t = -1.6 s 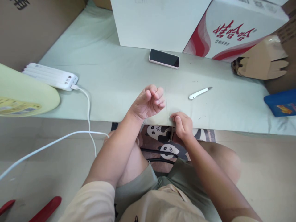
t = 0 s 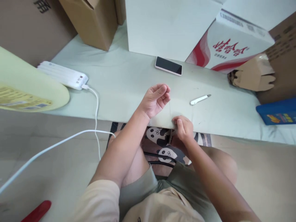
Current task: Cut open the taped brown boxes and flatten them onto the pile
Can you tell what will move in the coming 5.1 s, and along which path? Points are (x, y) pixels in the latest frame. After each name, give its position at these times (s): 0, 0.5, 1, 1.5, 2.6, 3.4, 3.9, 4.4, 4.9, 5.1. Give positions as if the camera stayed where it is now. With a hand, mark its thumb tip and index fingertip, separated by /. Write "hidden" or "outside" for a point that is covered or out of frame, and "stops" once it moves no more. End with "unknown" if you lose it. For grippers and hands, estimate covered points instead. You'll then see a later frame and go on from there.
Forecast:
small taped brown cardboard box: (92, 22) (92, 22) (80, 14) (94, 19) (178, 88) (172, 102) (164, 102) (158, 68) (184, 86) (185, 86)
left hand: (170, 83)/(165, 89) (122, 62)/(123, 73) (136, 68)/(135, 79) (177, 142)/(182, 138) (161, 60)/(151, 57) (167, 79)/(153, 68) (152, 82)/(150, 77) (148, 72)/(150, 78) (169, 93)/(164, 96) (170, 91)/(166, 92)
right hand: (178, 119)/(172, 123) (143, 62)/(143, 81) (73, 22)/(71, 22) (111, 36)/(107, 37) (211, 109)/(213, 102) (199, 114)/(204, 99) (210, 110)/(206, 95) (216, 112)/(203, 94) (204, 114)/(201, 96) (206, 114)/(204, 99)

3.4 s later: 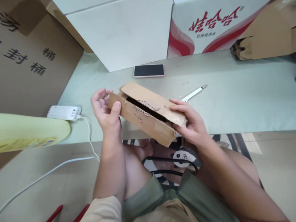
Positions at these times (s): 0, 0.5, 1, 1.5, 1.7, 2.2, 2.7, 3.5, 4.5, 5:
small taped brown cardboard box: (146, 114) (142, 114) (131, 81) (162, 90) (164, 89) (159, 95) (157, 96) (158, 96) stops
white utility knife: (193, 94) (193, 94) (193, 94) (193, 94) (193, 94) (193, 94) (193, 94) (185, 101) (190, 116) (197, 136)
left hand: (118, 101)/(107, 93) (115, 103)/(117, 97) (110, 94)/(122, 96) (142, 105)/(145, 106) (143, 103)/(145, 101) (140, 110)/(139, 95) (148, 119)/(153, 107) (149, 119)/(153, 107) (152, 120)/(158, 108) (152, 121)/(157, 108)
right hand: (170, 125)/(171, 107) (183, 117)/(178, 98) (184, 122)/(172, 99) (176, 125)/(170, 102) (179, 123)/(174, 105) (173, 125)/(167, 110) (184, 107)/(179, 99) (187, 108)/(187, 99) unknown

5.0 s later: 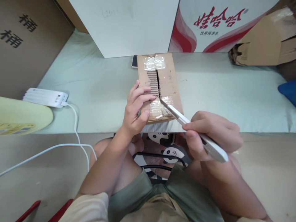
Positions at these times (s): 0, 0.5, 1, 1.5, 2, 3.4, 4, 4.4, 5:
small taped brown cardboard box: (159, 88) (159, 88) (159, 88) (160, 88) (161, 89) (162, 88) (178, 102) (177, 102) (179, 100)
white utility knife: (194, 131) (190, 142) (191, 146) (194, 147) (206, 154) hidden (205, 93) (198, 94) (201, 92)
left hand: (149, 112)/(155, 100) (148, 112)/(155, 100) (148, 112)/(155, 100) (148, 111)/(156, 100) (149, 112)/(156, 101) (151, 114)/(158, 101) (173, 146)/(177, 118) (175, 141)/(179, 117) (172, 141)/(169, 106)
right hand: (187, 128)/(184, 137) (175, 135)/(179, 147) (175, 140)/(181, 153) (175, 142)/(183, 155) (187, 144)/(194, 161) unknown

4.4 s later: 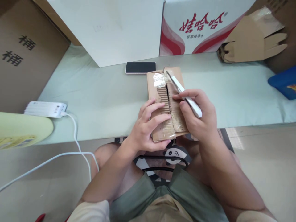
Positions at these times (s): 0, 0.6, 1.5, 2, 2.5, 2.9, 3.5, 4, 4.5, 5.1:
small taped brown cardboard box: (167, 104) (166, 101) (144, 84) (153, 87) (153, 86) (153, 86) (150, 96) (139, 92) (143, 84) outside
white utility knife: (184, 94) (187, 93) (175, 107) stops
left hand: (169, 141)/(170, 118) (165, 140)/(159, 108) (129, 97)/(120, 93) (127, 97)/(121, 97) unknown
right hand: (181, 102)/(178, 98) (183, 103)/(181, 96) (168, 110)/(165, 99) (169, 111)/(181, 84) unknown

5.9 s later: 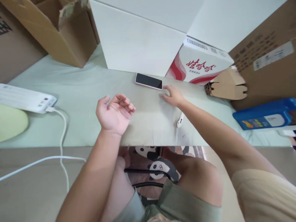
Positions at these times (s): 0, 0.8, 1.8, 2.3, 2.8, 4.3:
smartphone in a pale case: (149, 81) (145, 87) hidden hidden (148, 89) (147, 89)
left hand: (106, 90)/(120, 98) (96, 90)/(109, 98) (102, 91)/(113, 98) (104, 91)/(114, 97) (103, 89)/(114, 98) (99, 87)/(111, 95)
right hand: (163, 96)/(163, 89) (146, 93)/(151, 84) unknown

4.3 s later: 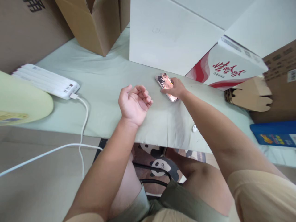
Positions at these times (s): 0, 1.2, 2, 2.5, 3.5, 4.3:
smartphone in a pale case: (168, 87) (167, 87) (166, 86) (166, 86) (167, 84) (136, 81)
left hand: (128, 79)/(139, 89) (127, 82)/(139, 89) (127, 79)/(138, 87) (128, 78)/(140, 86) (119, 77)/(131, 87) (102, 82)/(105, 84)
right hand: (161, 92)/(168, 81) (162, 92)/(168, 84) (167, 95)/(170, 78) (168, 96)/(168, 78) (170, 93)/(175, 82) (83, 32)/(75, 21)

